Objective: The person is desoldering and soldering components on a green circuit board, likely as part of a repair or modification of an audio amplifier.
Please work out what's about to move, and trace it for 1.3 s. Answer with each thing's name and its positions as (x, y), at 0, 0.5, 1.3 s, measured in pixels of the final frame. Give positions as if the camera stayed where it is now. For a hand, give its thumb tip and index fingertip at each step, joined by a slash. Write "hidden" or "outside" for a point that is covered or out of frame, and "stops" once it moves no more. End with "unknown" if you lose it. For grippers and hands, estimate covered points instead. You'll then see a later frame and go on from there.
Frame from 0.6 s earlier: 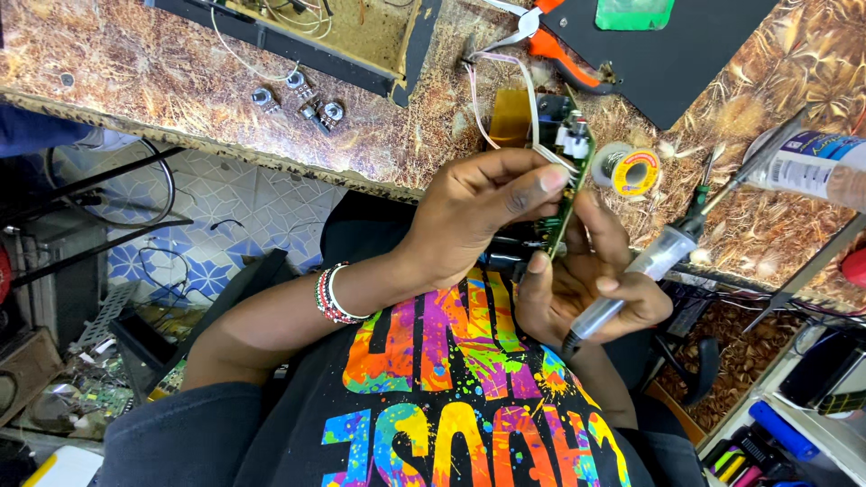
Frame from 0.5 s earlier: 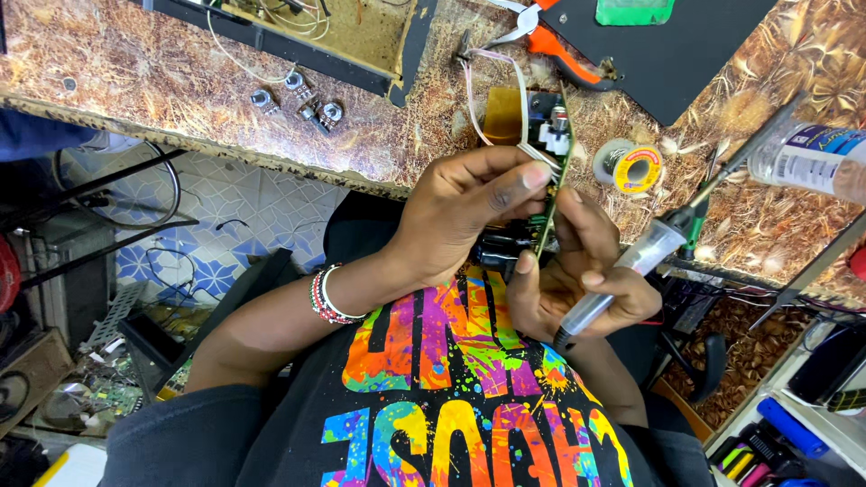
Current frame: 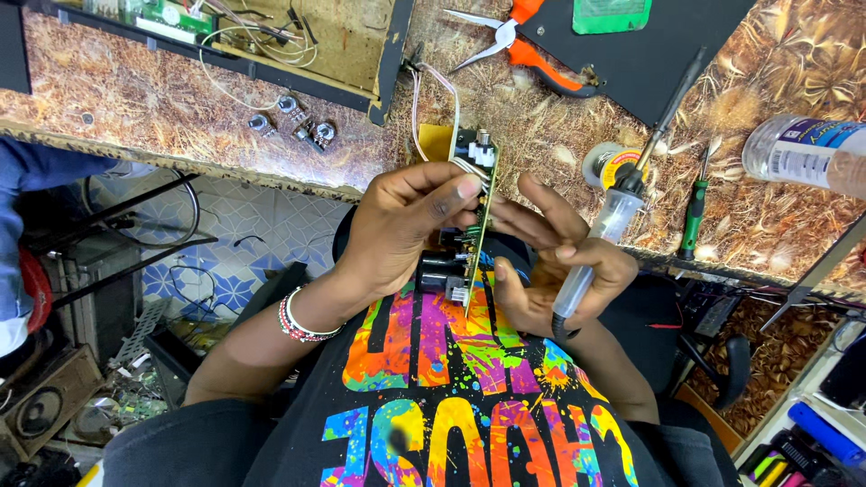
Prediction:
green circuit board: (474, 227) (480, 232) (457, 216)
soldering iron with clear handle: (624, 200) (646, 182) (722, 288)
left hand: (304, 181)/(311, 196) (314, 167)/(331, 181) (313, 151)/(332, 161)
right hand: (683, 204)/(675, 220) (712, 213)/(714, 226) (840, 308)/(838, 316)

